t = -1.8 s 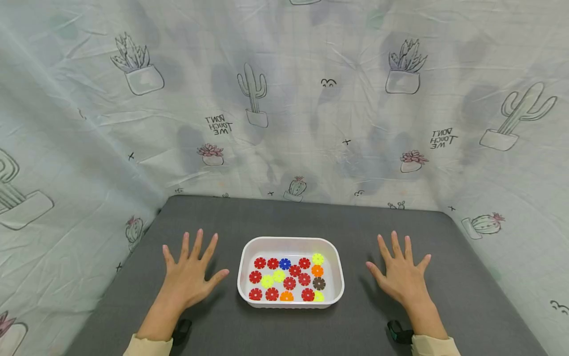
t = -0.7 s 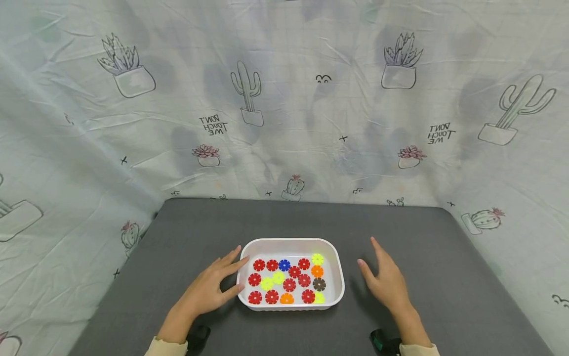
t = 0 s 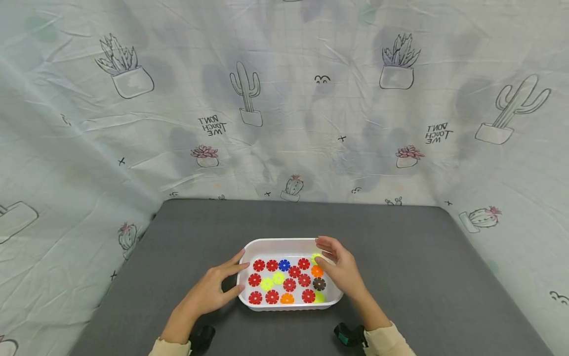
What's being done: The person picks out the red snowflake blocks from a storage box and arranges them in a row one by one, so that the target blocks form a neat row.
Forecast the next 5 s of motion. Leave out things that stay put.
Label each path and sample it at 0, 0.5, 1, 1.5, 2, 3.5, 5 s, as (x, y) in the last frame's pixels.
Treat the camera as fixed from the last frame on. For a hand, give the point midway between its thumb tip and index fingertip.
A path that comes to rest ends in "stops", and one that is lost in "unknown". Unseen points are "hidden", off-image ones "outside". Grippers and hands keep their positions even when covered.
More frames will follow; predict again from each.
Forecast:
red snowflake block: (304, 264) (304, 264) (304, 264) (304, 263) (304, 261) (311, 255) (357, 242)
right hand: (314, 250) (298, 253) (299, 259) (298, 263) (299, 263) (305, 256) (355, 242)

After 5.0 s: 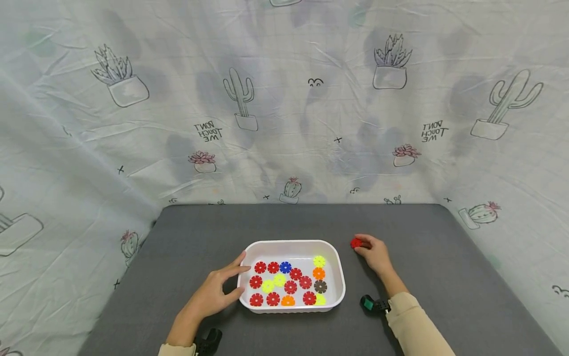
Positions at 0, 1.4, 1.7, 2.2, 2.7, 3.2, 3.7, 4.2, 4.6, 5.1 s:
right hand: (354, 243) (326, 241) (310, 248) (292, 264) (291, 271) (289, 274) (289, 275) (288, 277) (288, 275) (288, 269)

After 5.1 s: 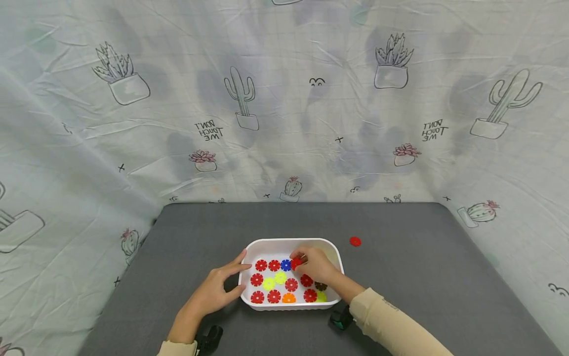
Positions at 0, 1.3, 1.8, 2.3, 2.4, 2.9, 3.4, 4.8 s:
red snowflake block: (296, 264) (325, 247) (358, 239) (369, 240) stops
right hand: (289, 266) (322, 248) (356, 241) (368, 240) (369, 240) (367, 240) (367, 239) (339, 246)

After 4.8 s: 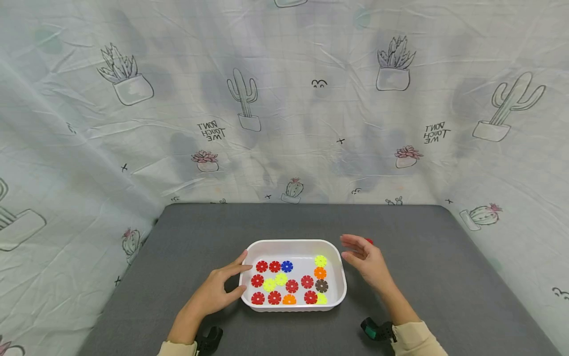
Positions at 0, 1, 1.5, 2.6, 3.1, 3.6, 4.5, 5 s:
red snowflake block: (307, 282) (307, 282) (307, 282) (306, 283) (304, 281) (302, 277) (299, 266) (319, 248)
right hand: (340, 248) (303, 261) (299, 274) (299, 286) (297, 288) (295, 281) (295, 268) (317, 250)

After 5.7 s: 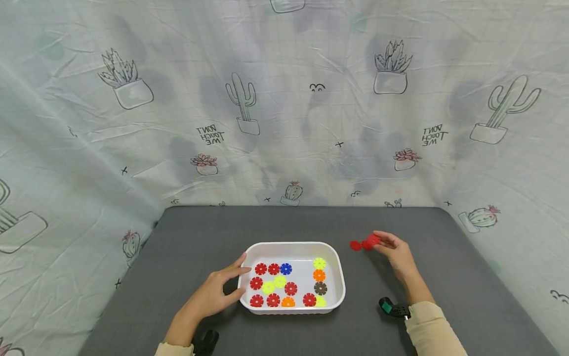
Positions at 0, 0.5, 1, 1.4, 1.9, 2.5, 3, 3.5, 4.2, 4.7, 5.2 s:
right hand: (372, 240) (378, 243) (378, 244) (379, 241) (366, 235) (333, 240) (309, 257) (300, 277) (304, 297) (304, 300) (303, 303)

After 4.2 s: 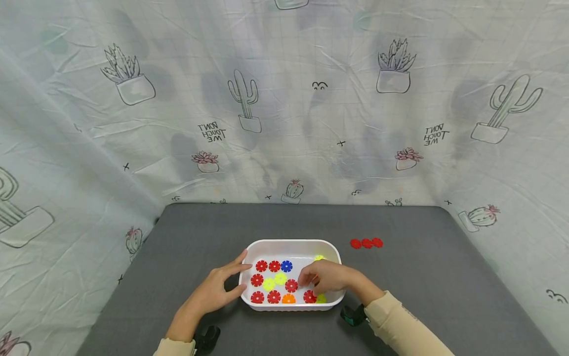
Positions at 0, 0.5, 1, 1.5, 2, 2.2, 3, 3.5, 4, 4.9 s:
red snowflake block: (309, 297) (309, 297) (308, 298) (308, 298) (306, 296) (306, 295) (310, 268) (342, 241) (380, 236) (390, 242)
right hand: (304, 294) (304, 298) (304, 300) (304, 301) (301, 300) (300, 299) (307, 270) (341, 243) (379, 236) (390, 242)

